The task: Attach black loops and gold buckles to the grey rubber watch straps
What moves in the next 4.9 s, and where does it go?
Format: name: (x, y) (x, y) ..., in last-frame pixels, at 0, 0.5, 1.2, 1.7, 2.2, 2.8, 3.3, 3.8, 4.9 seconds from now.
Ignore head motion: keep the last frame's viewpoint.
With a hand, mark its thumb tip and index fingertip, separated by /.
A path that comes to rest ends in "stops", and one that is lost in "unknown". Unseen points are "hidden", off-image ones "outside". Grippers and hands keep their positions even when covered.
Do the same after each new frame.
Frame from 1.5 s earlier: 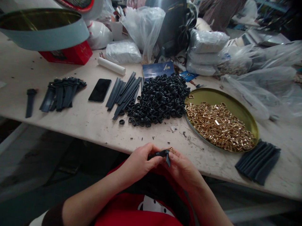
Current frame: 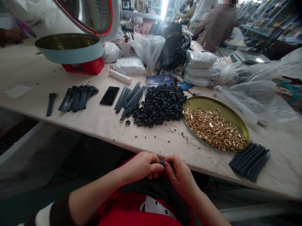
grey watch strap with gold buckle: (162, 163) (168, 149) (162, 133) stops
grey rubber watch strap: hidden hidden (121, 95) (158, 147) (143, 153) (146, 147) (149, 146) (149, 145) (159, 159)
black keeper loop: hidden hidden hidden hidden (161, 121) (167, 128) (166, 165) (172, 160) (162, 158)
left hand: (164, 169)/(159, 174) (171, 153)/(166, 159) (121, 103)/(120, 105) (150, 160)/(151, 160) (150, 141)/(154, 139) (151, 139)/(153, 136) (143, 136)/(143, 130) (147, 144)/(147, 136) (160, 161)/(156, 169)
right hand: (166, 164)/(165, 165) (171, 146)/(166, 143) (175, 134)/(176, 130) (166, 132)/(166, 130) (160, 121)/(162, 121) (167, 127)/(168, 128) (168, 166)/(167, 162) (172, 158)/(174, 155) (165, 157)/(165, 154)

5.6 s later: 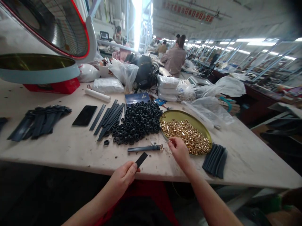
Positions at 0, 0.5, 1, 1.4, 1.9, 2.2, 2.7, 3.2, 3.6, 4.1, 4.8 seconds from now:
grey rubber watch strap: (137, 165) (143, 152) (137, 157) (136, 166) (138, 168) (139, 165) (140, 168) (142, 171) (142, 175) (142, 175) (142, 172)
gold buckle: (168, 140) (162, 135) (145, 149) (144, 157) (140, 166) (140, 168) (142, 167) (143, 172) (143, 176) (141, 178) (144, 171)
left hand: (138, 164)/(138, 174) (143, 151)/(145, 160) (137, 158)/(139, 164) (135, 167)/(136, 175) (142, 171)/(142, 176) (141, 166)/(140, 174) (143, 169)/(142, 177) (145, 173)/(142, 178) (145, 177)/(142, 184) (142, 179)/(139, 185) (144, 176)/(143, 179)
right hand: (168, 142)/(168, 141) (163, 136)/(164, 138) (147, 147)/(144, 146) (145, 157)/(142, 154) (143, 165)/(143, 157) (145, 162)/(144, 165) (144, 167)/(144, 167) (147, 169)/(147, 170) (147, 173)/(148, 174) (146, 174)/(147, 175) (145, 176)/(144, 169)

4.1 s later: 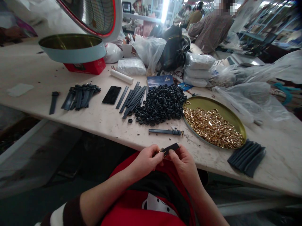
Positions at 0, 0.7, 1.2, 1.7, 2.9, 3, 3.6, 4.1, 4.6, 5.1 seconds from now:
grey rubber watch strap: (164, 151) (164, 149) (154, 146) (157, 144) (157, 149) (158, 149) (160, 154) (161, 149) (161, 147) (164, 155)
gold buckle: (163, 153) (166, 148) (173, 147) (166, 149) (168, 142) (163, 145) (159, 155) (159, 150) (159, 148) (163, 155)
left hand: (164, 154)/(161, 159) (166, 153)/(164, 155) (155, 150)/(153, 156) (158, 148)/(156, 155) (158, 151)/(156, 158) (162, 152)/(160, 157) (162, 157)/(158, 164) (162, 154)/(159, 160) (163, 151)/(159, 156) (166, 160)/(159, 164)
right hand: (169, 151)/(169, 152) (168, 152)/(166, 146) (172, 148)/(173, 146) (165, 150)/(164, 151) (167, 142)/(169, 137) (165, 144)/(167, 138) (165, 154)/(163, 154) (163, 151)/(162, 150) (161, 151)/(162, 147) (167, 155)/(169, 157)

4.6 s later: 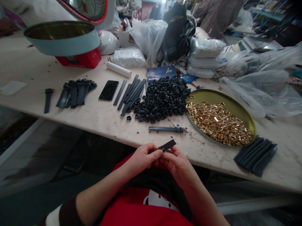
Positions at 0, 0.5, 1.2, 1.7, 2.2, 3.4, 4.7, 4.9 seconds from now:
grey rubber watch strap: (161, 148) (165, 157) (163, 142) (162, 131) (162, 128) (161, 147) (164, 162) (166, 164)
gold buckle: (159, 149) (164, 157) (163, 139) hidden hidden (163, 145) (178, 164) (178, 166)
black keeper loop: hidden hidden hidden (182, 109) (176, 117) (166, 150) (168, 163) (168, 164)
left hand: (164, 152)/(159, 157) (167, 163)/(159, 167) (166, 142)/(163, 139) (166, 129)/(164, 134) (171, 130)/(165, 132) (164, 147)/(159, 142) (167, 168)/(162, 173) (170, 170)/(165, 175)
right hand: (162, 153)/(162, 147) (168, 157)/(170, 159) (173, 140)/(167, 145) (182, 112)/(180, 110) (177, 121)/(179, 121) (166, 146)/(162, 146) (172, 162)/(169, 160) (172, 165)/(168, 162)

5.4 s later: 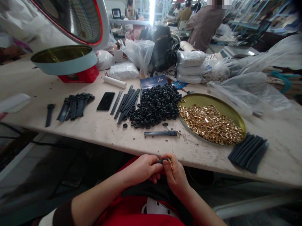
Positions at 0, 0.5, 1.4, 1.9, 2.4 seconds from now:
grey rubber watch strap: (160, 163) (169, 147) (163, 140) stops
gold buckle: (170, 163) (175, 153) (180, 140) stops
black keeper loop: (161, 163) (171, 147) (175, 140) stops
white power bank: (13, 104) (13, 104) (86, 127) (87, 161) outside
left hand: (163, 167)/(160, 174) (170, 148)/(166, 152) (94, 136)/(94, 121) (109, 148)/(114, 141) outside
right hand: (165, 162)/(162, 160) (175, 144)/(171, 143) (175, 156)/(175, 152) (151, 194)/(147, 194) (161, 190)/(156, 187)

